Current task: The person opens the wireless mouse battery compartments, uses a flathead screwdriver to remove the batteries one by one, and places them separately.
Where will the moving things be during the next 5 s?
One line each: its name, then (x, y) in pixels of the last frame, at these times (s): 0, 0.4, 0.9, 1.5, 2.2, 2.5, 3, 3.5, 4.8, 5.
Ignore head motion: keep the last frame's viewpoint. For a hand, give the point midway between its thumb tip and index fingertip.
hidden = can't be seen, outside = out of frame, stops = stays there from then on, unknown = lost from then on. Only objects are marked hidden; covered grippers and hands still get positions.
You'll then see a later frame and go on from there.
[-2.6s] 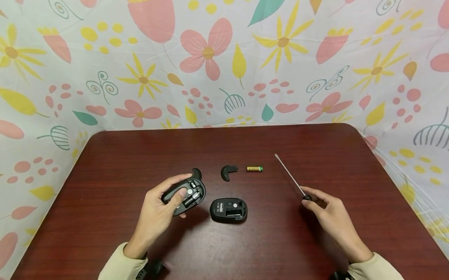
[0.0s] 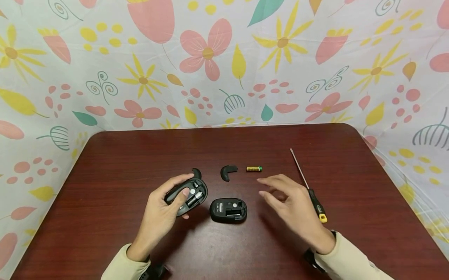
black and silver battery: (194, 198) (198, 200) (201, 201) (199, 201) (197, 201) (197, 202) (195, 202) (195, 203) (242, 180) (246, 180)
left hand: (199, 183) (203, 184) (205, 185) (204, 184) (202, 184) (202, 184) (201, 185) (200, 185) (190, 191) (191, 194)
right hand: (265, 186) (234, 195) (219, 198) (211, 198) (209, 199) (208, 200) (207, 202) (205, 200) (257, 180) (261, 180)

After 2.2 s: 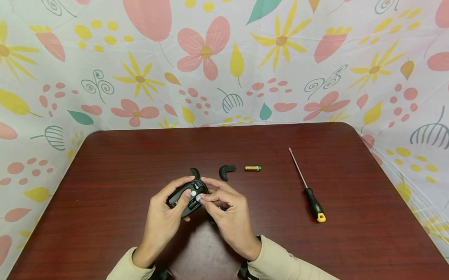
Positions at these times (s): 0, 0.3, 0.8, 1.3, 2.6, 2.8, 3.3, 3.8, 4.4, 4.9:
black wireless mouse with silver trim: (187, 198) (187, 198) (186, 198) (185, 200) (177, 200) (178, 201) (177, 205) (181, 207) stops
black and silver battery: (196, 201) (195, 202) (194, 202) (194, 203) (241, 180) (245, 180) (252, 179) stops
left hand: (200, 185) (200, 185) (199, 185) (199, 186) (188, 191) (189, 194) (188, 203) (193, 203) stops
right hand: (208, 200) (206, 201) (205, 202) (204, 201) (255, 180) (259, 180) (265, 179) stops

